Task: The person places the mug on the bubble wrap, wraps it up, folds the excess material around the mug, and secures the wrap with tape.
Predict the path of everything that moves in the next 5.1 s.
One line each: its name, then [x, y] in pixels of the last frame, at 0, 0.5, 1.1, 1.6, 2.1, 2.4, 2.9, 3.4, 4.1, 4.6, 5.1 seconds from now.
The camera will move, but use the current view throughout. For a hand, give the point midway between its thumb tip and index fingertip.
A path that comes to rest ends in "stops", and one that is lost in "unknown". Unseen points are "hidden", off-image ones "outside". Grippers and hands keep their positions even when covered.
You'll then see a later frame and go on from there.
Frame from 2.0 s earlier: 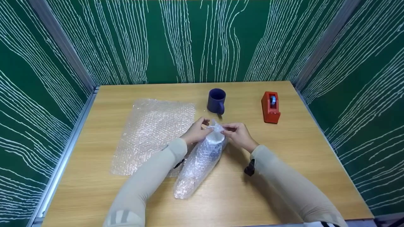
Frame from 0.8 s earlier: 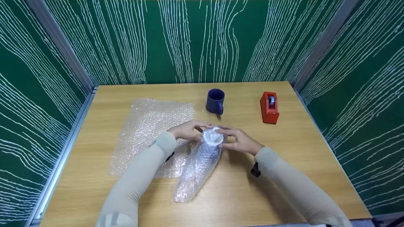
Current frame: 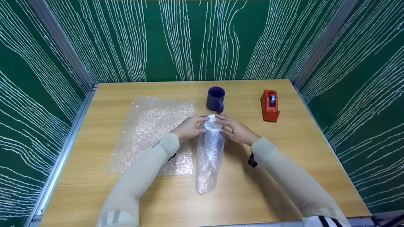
mug wrapped in bubble wrap: [211, 139] [213, 135] [212, 135] [212, 135] [213, 134] [212, 135] [212, 134] [212, 134] [213, 133] [213, 129] [214, 129]
right hand: [225, 125] [225, 122] [222, 127] [222, 126] [224, 128] [229, 136] [230, 153] [227, 159] [229, 146] [230, 134] [229, 128]

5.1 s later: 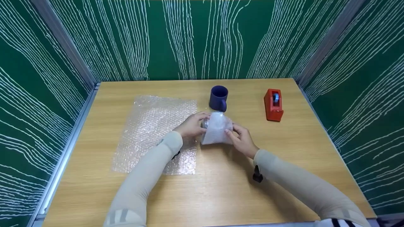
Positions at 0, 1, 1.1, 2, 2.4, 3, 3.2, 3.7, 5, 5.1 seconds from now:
left hand: [217, 125] [221, 121] [221, 120] [223, 117] [223, 117] [228, 122] stops
right hand: [233, 128] [233, 125] [234, 124] [235, 121] [234, 117] [232, 123] [232, 123] [240, 118] [278, 106] [279, 106]

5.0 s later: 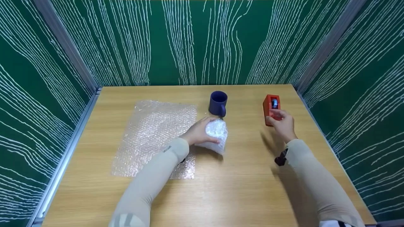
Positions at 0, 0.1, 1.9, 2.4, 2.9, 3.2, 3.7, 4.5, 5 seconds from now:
right hand: [276, 112] [278, 111] [286, 111] [287, 108] [290, 113] [291, 115] [291, 120] [286, 129] [288, 127]

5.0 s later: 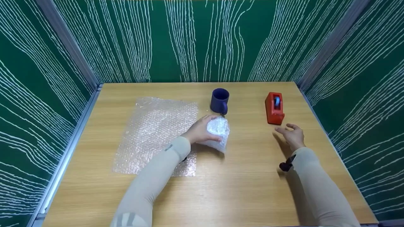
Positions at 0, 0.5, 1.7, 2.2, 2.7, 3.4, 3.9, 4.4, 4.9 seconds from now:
right hand: [291, 125] [290, 121] [288, 115] [287, 116] [287, 116] [288, 118] [283, 118] [273, 115] [263, 113]

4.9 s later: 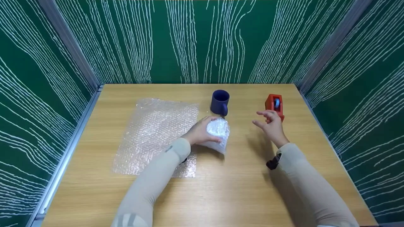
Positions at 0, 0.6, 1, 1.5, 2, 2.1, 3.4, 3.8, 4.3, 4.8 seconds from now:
right hand: [263, 115] [251, 118] [242, 120] [234, 122] [233, 119] [234, 119] [240, 119] [236, 119] [233, 122] [232, 125]

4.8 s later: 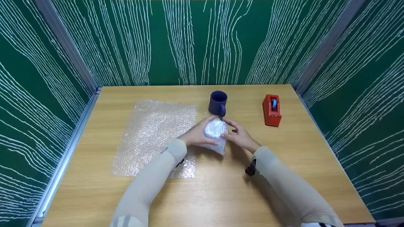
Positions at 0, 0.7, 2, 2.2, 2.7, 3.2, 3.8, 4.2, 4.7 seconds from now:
mug wrapped in bubble wrap: [215, 134] [213, 135] [228, 131] [231, 129] [239, 122] [243, 115] [243, 108] stops
left hand: [225, 128] [216, 131] [220, 131] [216, 131] [201, 132] [184, 132] [165, 137] [158, 137] [154, 136]
right hand: [230, 125] [223, 127] [237, 124] [241, 122] [248, 115] [251, 108] [251, 101] [250, 98] [248, 95]

